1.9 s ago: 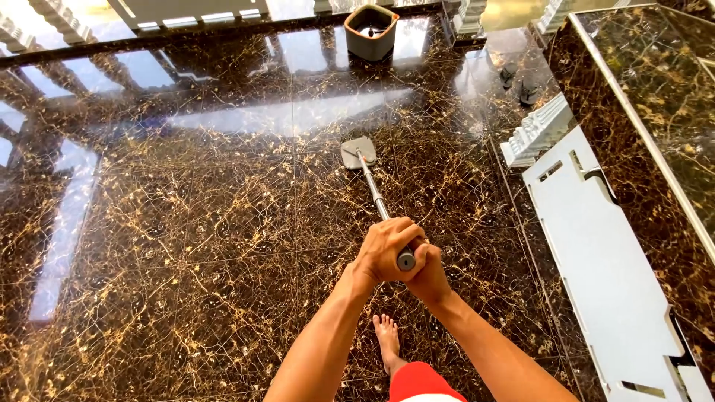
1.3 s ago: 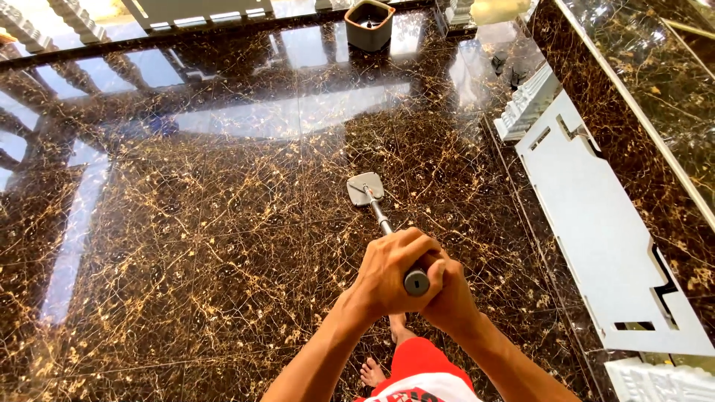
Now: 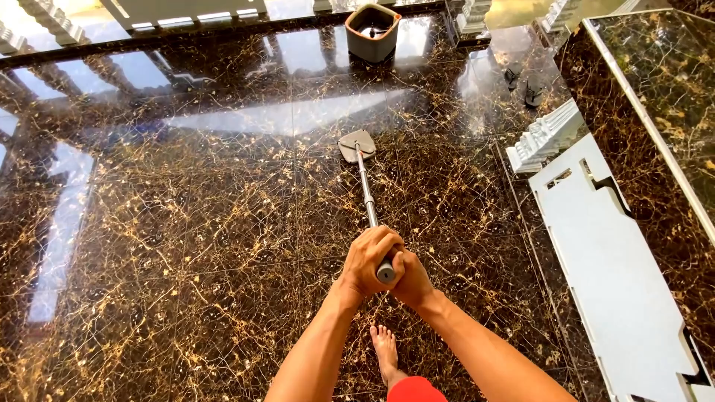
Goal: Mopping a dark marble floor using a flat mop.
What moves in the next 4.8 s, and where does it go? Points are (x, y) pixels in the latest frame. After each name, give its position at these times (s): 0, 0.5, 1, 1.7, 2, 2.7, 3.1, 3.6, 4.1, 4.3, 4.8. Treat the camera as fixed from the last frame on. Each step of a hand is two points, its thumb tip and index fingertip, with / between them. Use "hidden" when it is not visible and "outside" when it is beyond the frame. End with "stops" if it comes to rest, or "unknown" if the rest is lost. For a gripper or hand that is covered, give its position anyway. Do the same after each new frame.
flat mop with grey head and metal handle: (366, 188) (372, 223) (377, 388) (359, 322) (353, 236) (353, 206) (361, 302) outside (360, 346) (358, 273) (349, 198)
left hand: (400, 255)/(396, 245) (412, 295)/(406, 285) outside outside (384, 318)/(382, 302) (384, 281)/(381, 269) (407, 396)/(404, 375) outside outside (393, 386)/(390, 363) (378, 271)/(376, 252)
right hand: (378, 267)/(380, 260) (386, 300)/(387, 297) outside outside (362, 321)/(361, 313) (362, 285)/(362, 278) (379, 390)/(381, 381) outside outside (364, 384)/(365, 367) (353, 278)/(353, 263)

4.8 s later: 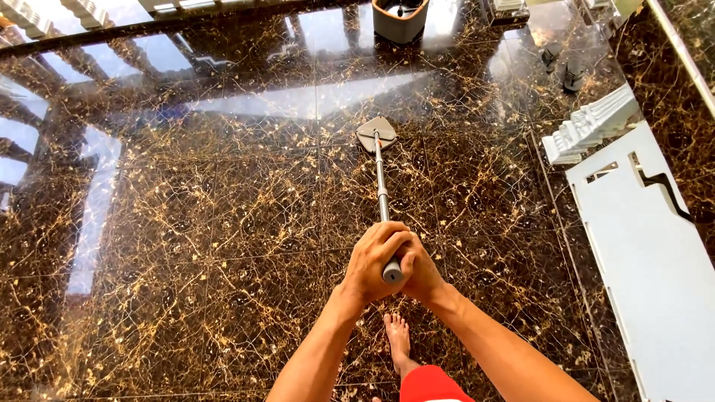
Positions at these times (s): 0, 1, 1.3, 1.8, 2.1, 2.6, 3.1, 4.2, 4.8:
flat mop with grey head and metal handle: (381, 182) (356, 294) (349, 333) (377, 319) outside (394, 366) (353, 231) (361, 334) (363, 397)
left hand: (411, 257)/(409, 238) outside outside outside outside outside (381, 337)/(393, 312) outside outside
right hand: (382, 263)/(382, 249) (362, 392)/(369, 376) outside outside outside outside (364, 325)/(365, 309) outside outside

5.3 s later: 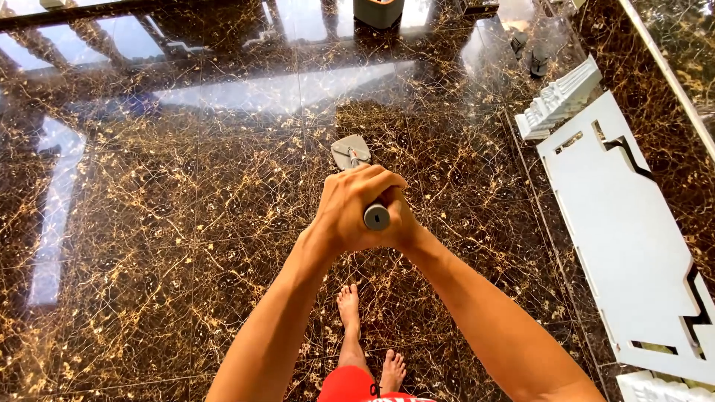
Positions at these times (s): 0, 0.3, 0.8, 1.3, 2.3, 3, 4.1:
flat mop with grey head and metal handle: (356, 163) (349, 145) (351, 152) (379, 266) (366, 244) (325, 155) (365, 332)
left hand: (390, 210)/(395, 189) (377, 198)/(383, 184) (380, 219)/(389, 204) (440, 376)/(443, 344) (416, 345)/(426, 313) (358, 238)/(365, 219) outside
right hand: (361, 233)/(359, 221) (352, 215)/(353, 204) (359, 222)/(361, 215) (387, 336)/(387, 320) (382, 317)/(381, 305) (342, 235)/(346, 231) (377, 352)/(368, 337)

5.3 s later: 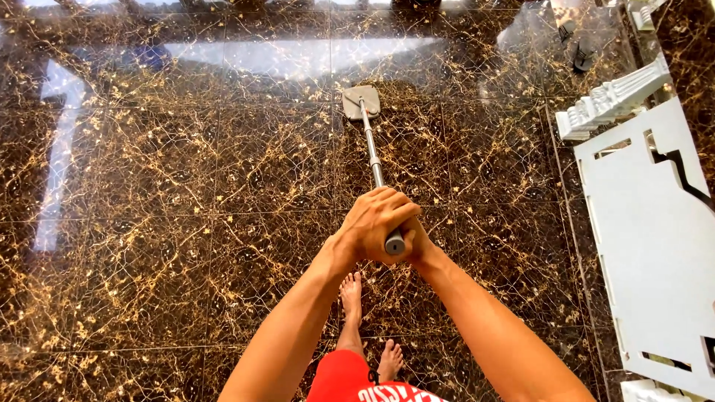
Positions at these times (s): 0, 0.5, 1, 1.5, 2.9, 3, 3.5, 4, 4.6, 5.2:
flat mop with grey head and metal handle: (371, 147) (362, 125) (377, 204) (402, 314) (350, 198) (347, 191) (334, 242) (334, 203) (371, 257) (366, 235)
left hand: (405, 235)/(414, 213) (394, 207)/(400, 190) (416, 319)/(426, 290) outside (383, 303)/(388, 287) (377, 295)/(387, 277) (359, 375)/(376, 347) (359, 326)/(371, 297) (418, 357)/(426, 333) (406, 358)/(410, 333)
right hand: (376, 225)/(375, 220) (369, 214)/(369, 206) (380, 297)/(381, 285) (406, 393)/(404, 366) (354, 292)/(352, 285) (348, 284)/(347, 279) (344, 291)/(344, 288) (358, 290)/(360, 275) (387, 333)/(383, 315) (368, 369)/(370, 352)

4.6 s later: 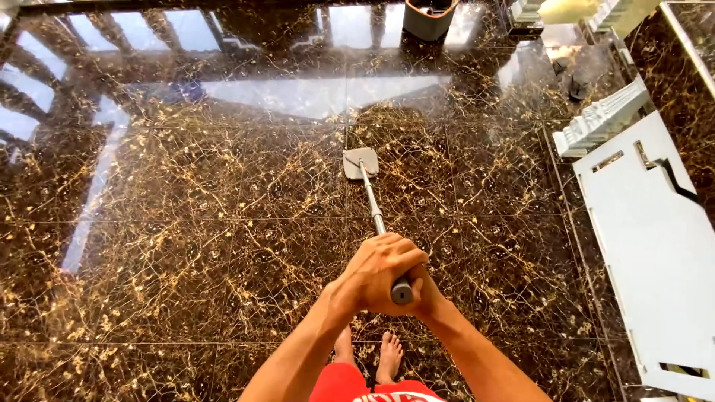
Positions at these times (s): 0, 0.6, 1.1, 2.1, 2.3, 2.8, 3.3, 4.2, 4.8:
flat mop with grey head and metal handle: (373, 205) (368, 182) (331, 158) (293, 192) (297, 179) (273, 206) (316, 143) (335, 186) (317, 233)
left hand: (411, 283)/(419, 265) (400, 280)/(403, 257) (352, 235)/(360, 226) (301, 297)/(309, 274) (310, 268)/(325, 249) (277, 314)/(293, 289) (330, 221)/(343, 209) (364, 265)/(372, 248) (351, 344)/(361, 318)
right hand: (387, 275)/(384, 262) (369, 300)/(371, 286) (345, 242)/(336, 238) (301, 279)/(302, 265) (289, 275)/(288, 260) (273, 302)/(275, 280) (328, 210)/(322, 209) (347, 259)/(347, 259) (329, 325)/(325, 302)

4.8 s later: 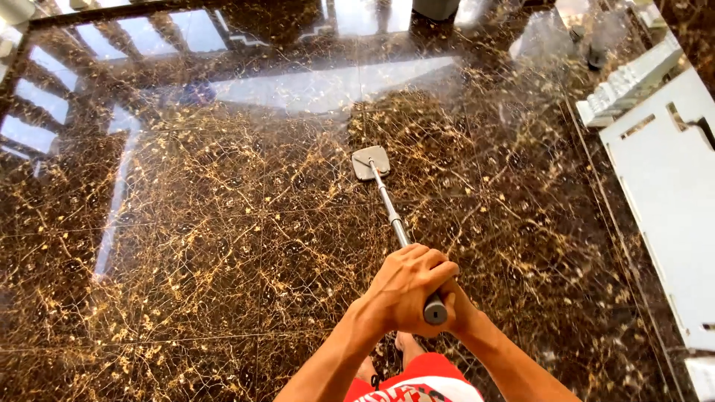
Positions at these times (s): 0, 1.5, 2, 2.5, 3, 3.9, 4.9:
flat mop with grey head and metal handle: (390, 208) (390, 137) (392, 134) (388, 197) (378, 218) (387, 106) (353, 234)
left hand: (440, 307)/(446, 283) (423, 205)/(432, 188) (424, 197)/(430, 186) (430, 252)/(434, 239) (417, 293)/(430, 262) (414, 160)/(422, 147) (384, 359)/(389, 326)
right hand: (406, 296)/(399, 275) (404, 196)/(397, 199) (402, 198)/(401, 193) (397, 258)/(395, 244) (380, 280)/(380, 259) (402, 156)/(392, 163) (372, 342)/(378, 323)

